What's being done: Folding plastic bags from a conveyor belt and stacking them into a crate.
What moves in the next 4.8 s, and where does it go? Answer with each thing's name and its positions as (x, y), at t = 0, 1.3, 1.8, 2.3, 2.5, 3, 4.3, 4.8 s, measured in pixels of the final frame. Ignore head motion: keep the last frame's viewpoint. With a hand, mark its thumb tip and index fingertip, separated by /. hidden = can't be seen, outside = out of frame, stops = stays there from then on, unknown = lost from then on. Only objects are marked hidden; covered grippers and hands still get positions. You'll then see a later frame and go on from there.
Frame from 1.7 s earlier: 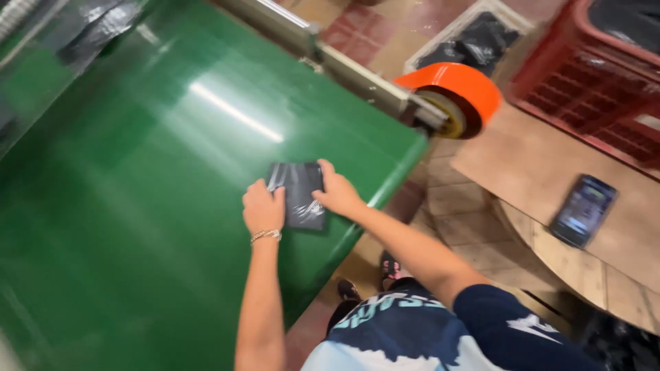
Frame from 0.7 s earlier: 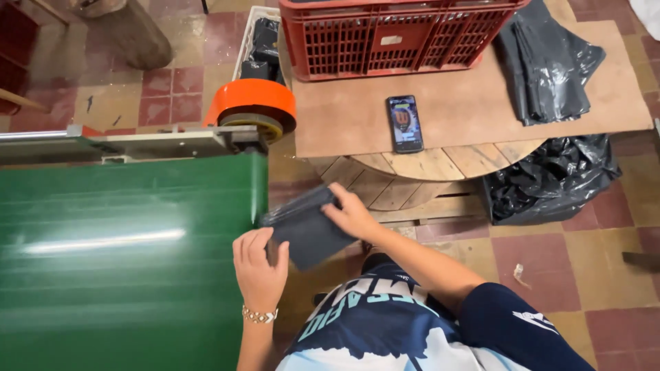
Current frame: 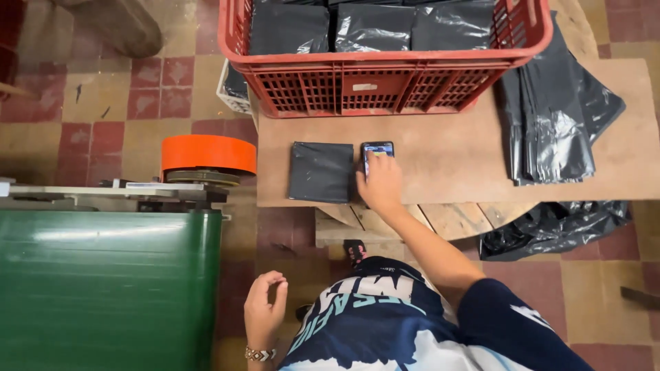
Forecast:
black plastic bag: hidden hidden hidden hidden hidden hidden (56, 366) (99, 354)
left hand: (282, 283)/(283, 278) (295, 199)/(293, 194) (294, 200)/(291, 198) (294, 204)/(290, 200) (307, 236)/(301, 232) (284, 355)/(289, 348) outside outside
right hand: (359, 172)/(370, 154) (294, 191)/(287, 169) (297, 194)/(290, 164) (298, 195)/(289, 162) (298, 196)/(289, 163) (277, 201)/(271, 179) (152, 306)/(148, 278) (179, 287)/(190, 255)

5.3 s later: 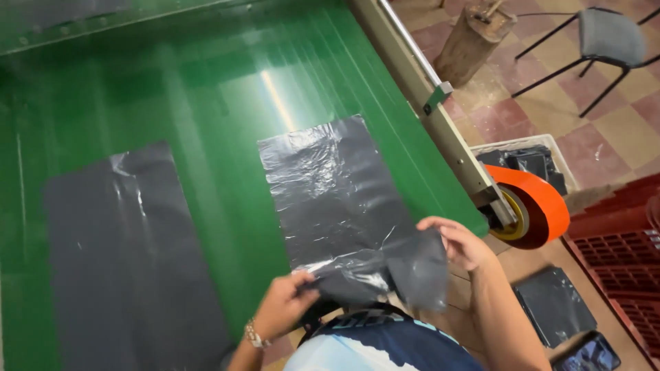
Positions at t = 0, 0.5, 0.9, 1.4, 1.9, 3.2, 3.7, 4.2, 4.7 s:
black plastic bag: (345, 216) (328, 172) (323, 174) (329, 173) (336, 201) (342, 203) (333, 205) (350, 208) (370, 204)
left hand: (318, 287)/(316, 288) (279, 165)/(269, 172) (278, 168)/(269, 163) (311, 182)/(316, 170) (269, 215)/(266, 199) (339, 215)/(328, 191) (324, 248)/(306, 215) (346, 251)/(339, 252) (346, 192)/(333, 197)
right hand: (437, 228)/(420, 225) (359, 154)/(370, 145) (351, 148)/(370, 135) (363, 143)/(360, 134) (395, 184)/(379, 171) (398, 205)/(397, 200) (356, 196)/(363, 165) (341, 261)/(331, 248) (385, 216)/(379, 211)

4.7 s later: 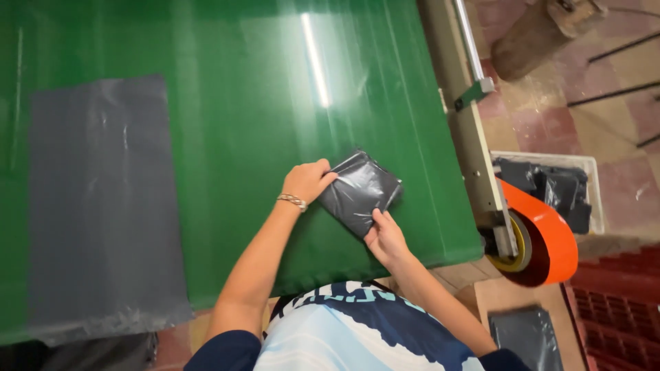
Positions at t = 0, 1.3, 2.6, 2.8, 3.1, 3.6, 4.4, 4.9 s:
black plastic bag: (105, 209) (115, 201) (119, 166) (114, 171) (108, 174) (110, 179) (169, 188) (235, 200)
left hand: (336, 175)/(322, 177) (50, 285)/(51, 274) outside/(67, 131) (1, 152)/(34, 152) (58, 219)/(33, 192) (76, 228)/(69, 229) (129, 175)/(116, 169) (199, 192)/(193, 183)
right hand: (373, 209)/(369, 203) (168, 278)/(151, 270) (148, 141)/(135, 130) (156, 180)/(139, 176) (160, 186)/(143, 185) (99, 232)/(65, 210) (183, 206)/(183, 200) (248, 214)/(274, 193)

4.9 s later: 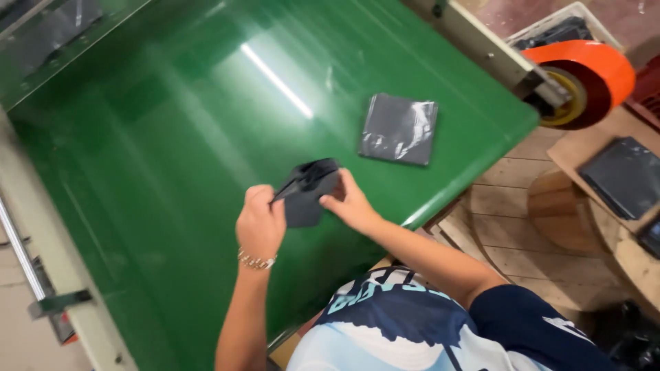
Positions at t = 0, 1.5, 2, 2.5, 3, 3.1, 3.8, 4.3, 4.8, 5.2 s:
black plastic bag: (398, 129) (544, 181) hidden hidden hidden hidden hidden hidden hidden hidden
black plastic bag: (306, 192) (536, 198) (613, 199) (633, 170) stops
left hand: (280, 194)/(271, 189) (542, 179)/(545, 150) (590, 178)/(571, 174) (592, 155)/(578, 153) (583, 160)/(578, 155) (582, 161)/(578, 156) (582, 162)/(580, 158) (543, 195)/(535, 192) (473, 239)/(467, 238) (488, 228)/(485, 229)
right hand: (323, 198)/(332, 171) (554, 202)/(553, 187) (650, 213)/(656, 208) outside outside outside (605, 155)/(628, 133) outside (652, 231)/(658, 223) (608, 222)/(602, 223)

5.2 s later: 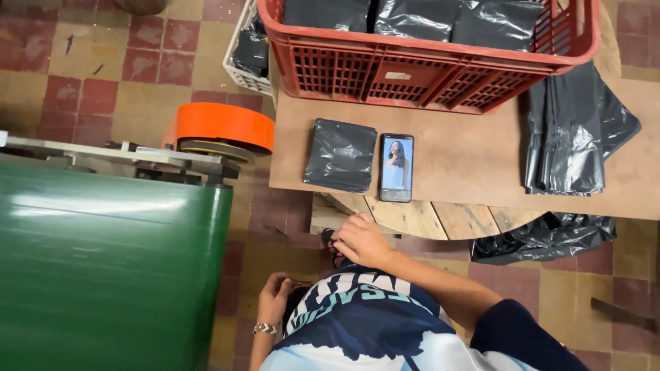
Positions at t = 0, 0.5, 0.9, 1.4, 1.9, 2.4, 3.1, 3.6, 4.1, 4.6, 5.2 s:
black plastic bag: hidden hidden outside outside outside (39, 288) (12, 305) (27, 327) (16, 336) (72, 288) (57, 302)
left hand: (287, 281)/(289, 279) (241, 319)/(245, 312) outside outside outside outside outside/(6, 319) outside (88, 350)/(79, 346) (34, 306)/(70, 300) outside
right hand: (334, 242)/(336, 239) (267, 285)/(271, 281) (217, 352)/(199, 337) (216, 332)/(154, 338) (174, 253)/(152, 259) outside outside (90, 248)/(72, 262) (100, 329)/(50, 348) (119, 269)/(117, 270) (109, 346)/(87, 344)

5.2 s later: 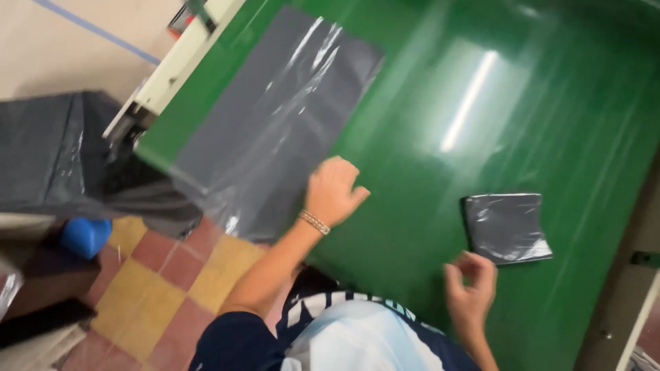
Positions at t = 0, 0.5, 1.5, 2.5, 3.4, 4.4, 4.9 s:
black plastic bag: (505, 228) (505, 228) (505, 228) (505, 228) (505, 228) (505, 228) (519, 239)
black plastic bag: (276, 129) (263, 120) (309, 89) (286, 96) (282, 122) (308, 134) (487, 217)
left hand: (366, 189)/(351, 178) (296, 173)/(297, 151) (285, 49)/(282, 44) (242, 41)/(265, 59) (254, 155)/(256, 155) (303, 109)/(300, 101) (486, 191)/(475, 179)
right hand: (446, 267)/(459, 257) (257, 236)/(245, 214) (377, 67)/(387, 76) (324, 132)/(317, 123) (240, 152)/(241, 139) (314, 154)/(318, 154) (491, 243)/(538, 250)

